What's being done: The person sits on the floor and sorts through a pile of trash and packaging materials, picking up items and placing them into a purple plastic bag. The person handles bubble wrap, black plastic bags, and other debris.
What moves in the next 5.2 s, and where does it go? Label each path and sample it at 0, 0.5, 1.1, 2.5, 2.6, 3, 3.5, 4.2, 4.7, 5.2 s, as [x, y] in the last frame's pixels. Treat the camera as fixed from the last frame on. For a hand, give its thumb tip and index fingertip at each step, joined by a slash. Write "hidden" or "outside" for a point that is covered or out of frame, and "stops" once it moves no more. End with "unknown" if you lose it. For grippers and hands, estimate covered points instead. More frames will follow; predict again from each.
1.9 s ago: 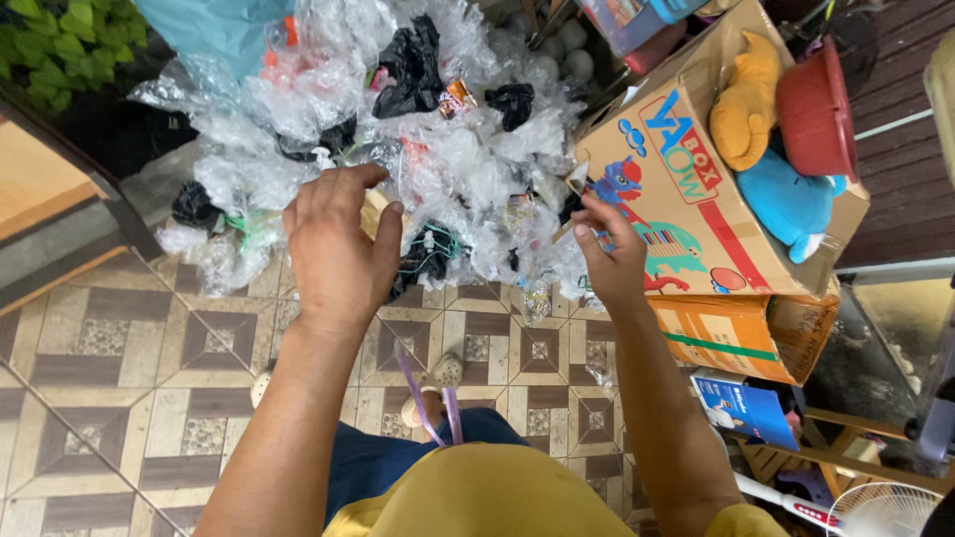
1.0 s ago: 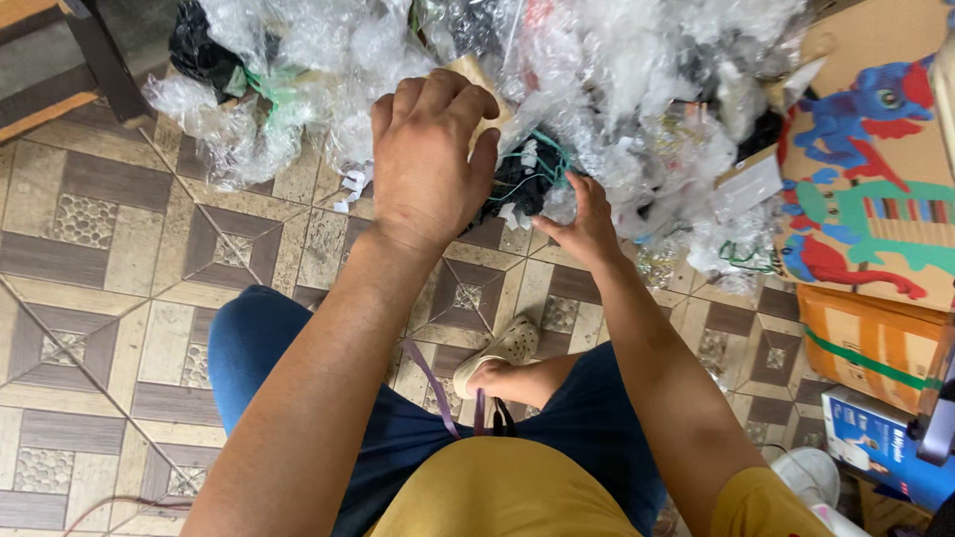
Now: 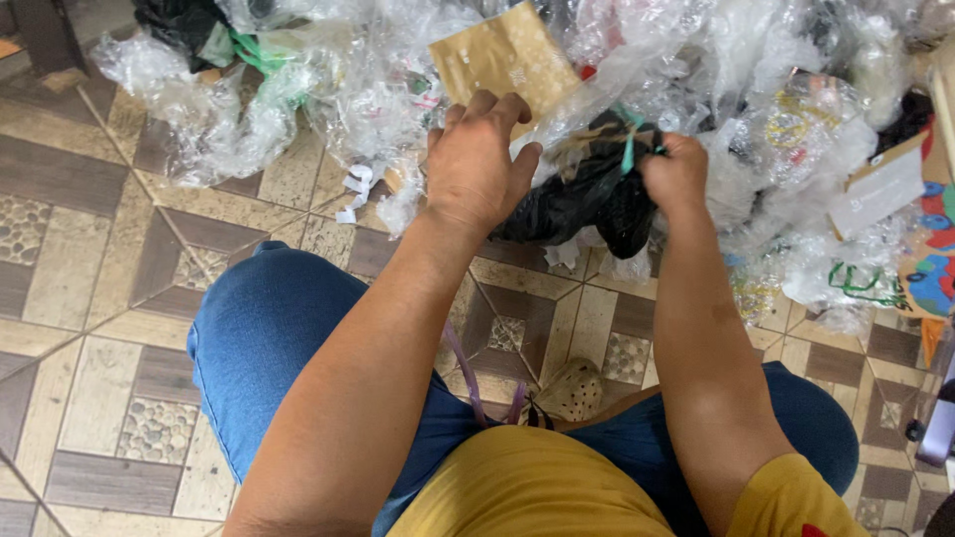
black plastic bag bundle with teal string: [588, 191] [587, 126] [560, 86] [713, 83] [757, 56] [853, 31] outside hidden outside [828, 276]
clear bubble wrap wad with black strips: hidden hidden [657, 206] [665, 181] [670, 176] [725, 125] [809, 128] [922, 108] outside outside
left hand: [531, 153]/[519, 118] [615, 149]/[535, 54] [537, 94]/[531, 28] [611, 127]/[626, 50] [628, 117]/[644, 32] [659, 84]/outside [734, 73]/outside outside outside [716, 229]/[684, 28]
right hand: [640, 158]/[638, 141] [604, 121]/[601, 96] [626, 226]/[656, 208] [632, 190]/[666, 161] [640, 187]/[673, 160] [703, 147]/[725, 107] [808, 128]/[773, 87] [944, 99]/outside outside outside

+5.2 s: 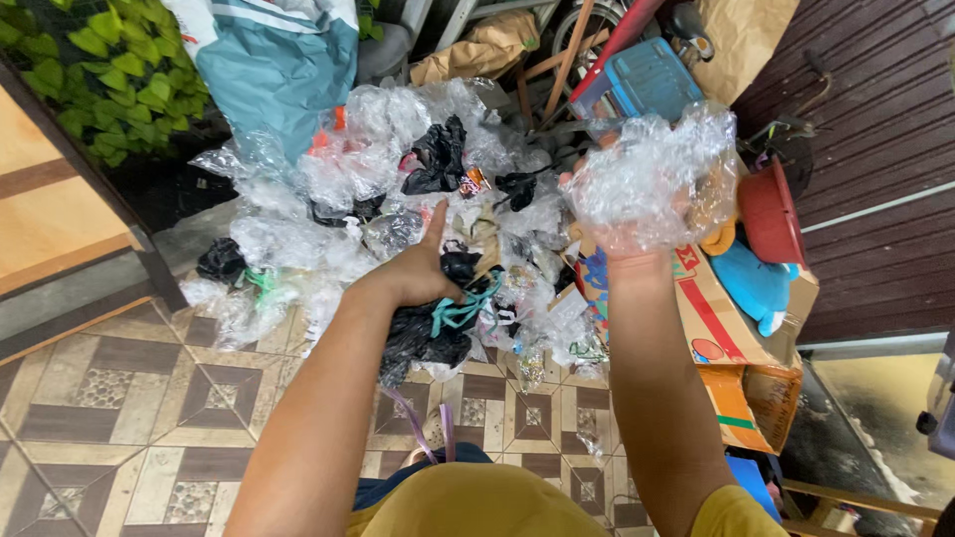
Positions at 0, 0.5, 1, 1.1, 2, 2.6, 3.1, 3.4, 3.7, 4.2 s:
black plastic bag bundle with teal string: [440, 313] [384, 274] [421, 297] [372, 299] [401, 202] [394, 224] [359, 249] [450, 245] [455, 241] [330, 213]
clear bubble wrap wad with black strips: [654, 179] [606, 221] [502, 205] [537, 193] [492, 232] [495, 229] [542, 215] [507, 245] [517, 235] [563, 211]
left hand: [458, 303]/[436, 202] [406, 265]/[409, 229] [414, 258]/[432, 234] [389, 266]/[394, 245] [427, 249]/[458, 213] [424, 271]/[465, 222] [387, 267]/[369, 206] [458, 278]/[445, 223] [462, 259]/[454, 209] [332, 222]/[289, 146]
right hand: [682, 168]/[637, 140] [611, 216]/[612, 179] [483, 220]/[497, 185] [509, 198]/[526, 180] [468, 261]/[460, 202] [473, 262]/[483, 177] [524, 214]/[526, 194] [489, 263]/[485, 224] [492, 231]/[503, 203] [558, 205]/[567, 189]

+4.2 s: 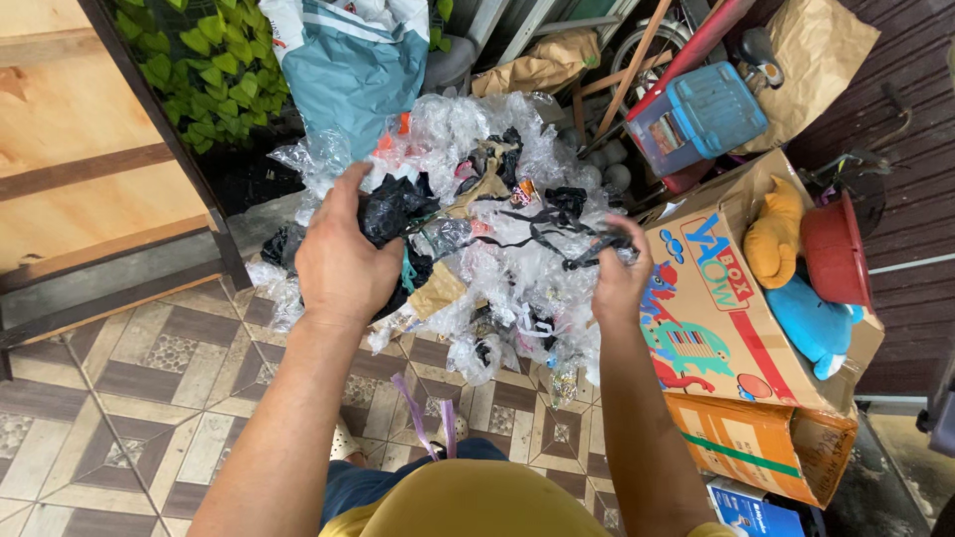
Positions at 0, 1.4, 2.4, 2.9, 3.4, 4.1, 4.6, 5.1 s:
black plastic bag bundle with teal string: [394, 231] [319, 222] [183, 203] [153, 209] outside outside outside outside
clear bubble wrap wad with black strips: [604, 246] [548, 204] [444, 141] [417, 127] [311, 122] [180, 110] [113, 96] outside
left hand: [394, 240]/[366, 170] [326, 245]/[284, 175] [202, 228]/[127, 149] [172, 236]/[84, 158] outside outside outside outside
right hand: [600, 240]/[609, 226] [543, 195]/[557, 168] [447, 144]/[480, 84] [416, 123]/[429, 70] [309, 96]/[312, 47] [162, 88]/[159, 28] [104, 79]/[103, 12] outside

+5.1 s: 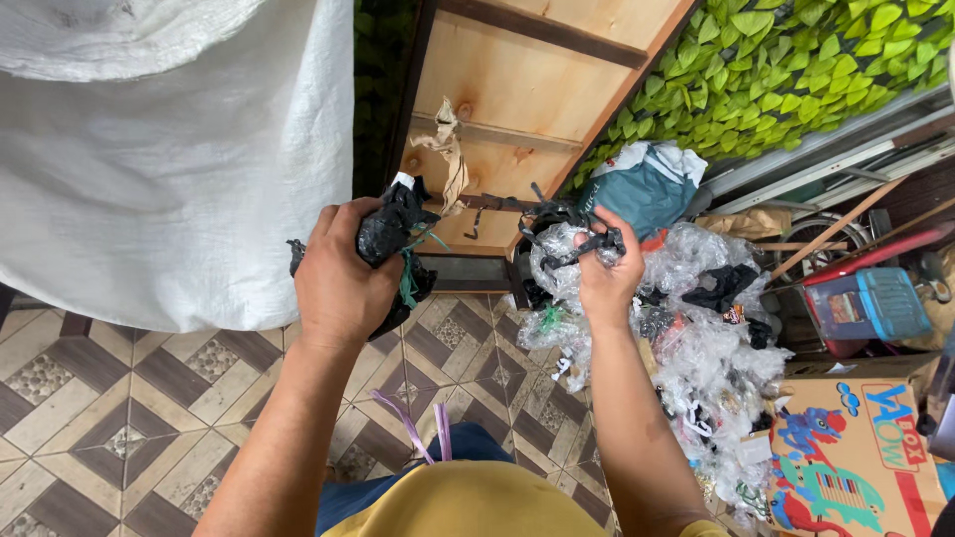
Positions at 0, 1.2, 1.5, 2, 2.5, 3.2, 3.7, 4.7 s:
black plastic bag bundle with teal string: [391, 242] outside outside outside hidden outside hidden hidden
clear bubble wrap wad with black strips: [567, 257] [375, 175] [248, 135] [80, 78] outside outside outside hidden
left hand: [392, 258]/[379, 205] outside outside outside unknown
right hand: [578, 235]/[600, 211] [391, 138]/[405, 111] [257, 101]/[301, 32] [73, 37]/outside outside outside outside outside

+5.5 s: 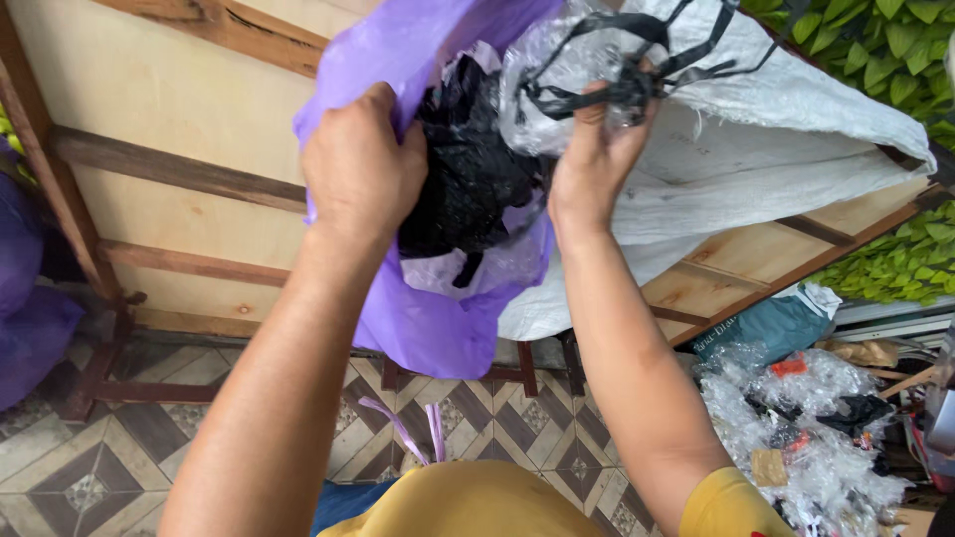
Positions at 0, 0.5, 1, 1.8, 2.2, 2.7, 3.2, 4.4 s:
purple plastic bag: [425, 194] [449, 99] [421, 102] [414, 94] [406, 108] [435, 164] [478, 269] [391, 213]
left hand: [419, 122]/[392, 118] [508, 154]/[492, 153] [496, 156]/[483, 151] [472, 130]/[450, 138] [472, 138]/[451, 134] [469, 179]/[460, 151] [562, 385]/[573, 364] [454, 396]/[461, 387]
right hand: [594, 103]/[618, 76] [520, 114]/[508, 75] [513, 94]/[500, 70] [491, 101]/[495, 80] [471, 151]/[476, 130] [550, 223]/[533, 214] [554, 389]/[557, 367] [500, 486]/[521, 476]

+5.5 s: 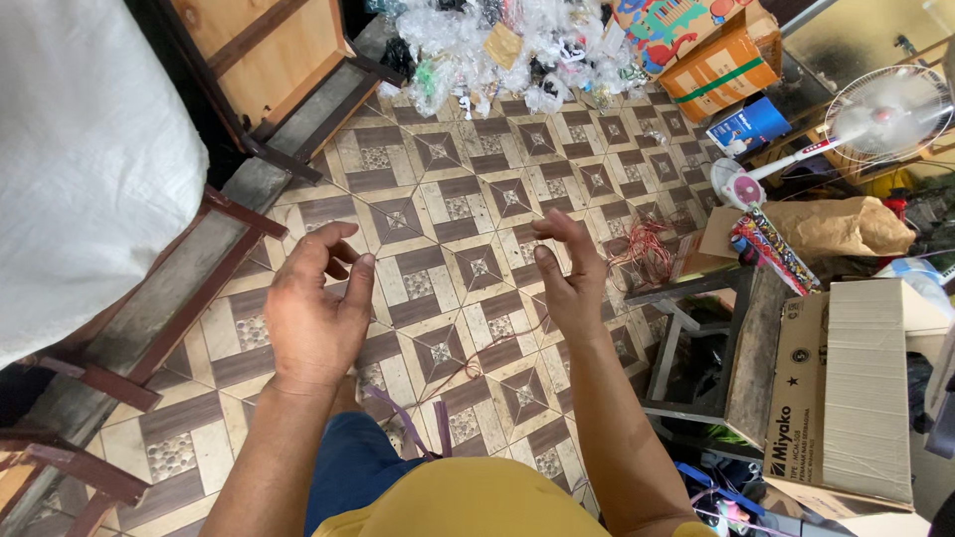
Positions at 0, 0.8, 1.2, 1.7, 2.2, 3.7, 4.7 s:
left hand: [368, 258]/[359, 243] [476, 62]/[470, 43] [535, 2]/outside outside outside outside outside
right hand: [536, 246]/[540, 223] [589, 106]/[594, 87] [629, 36]/[630, 23] outside outside outside outside

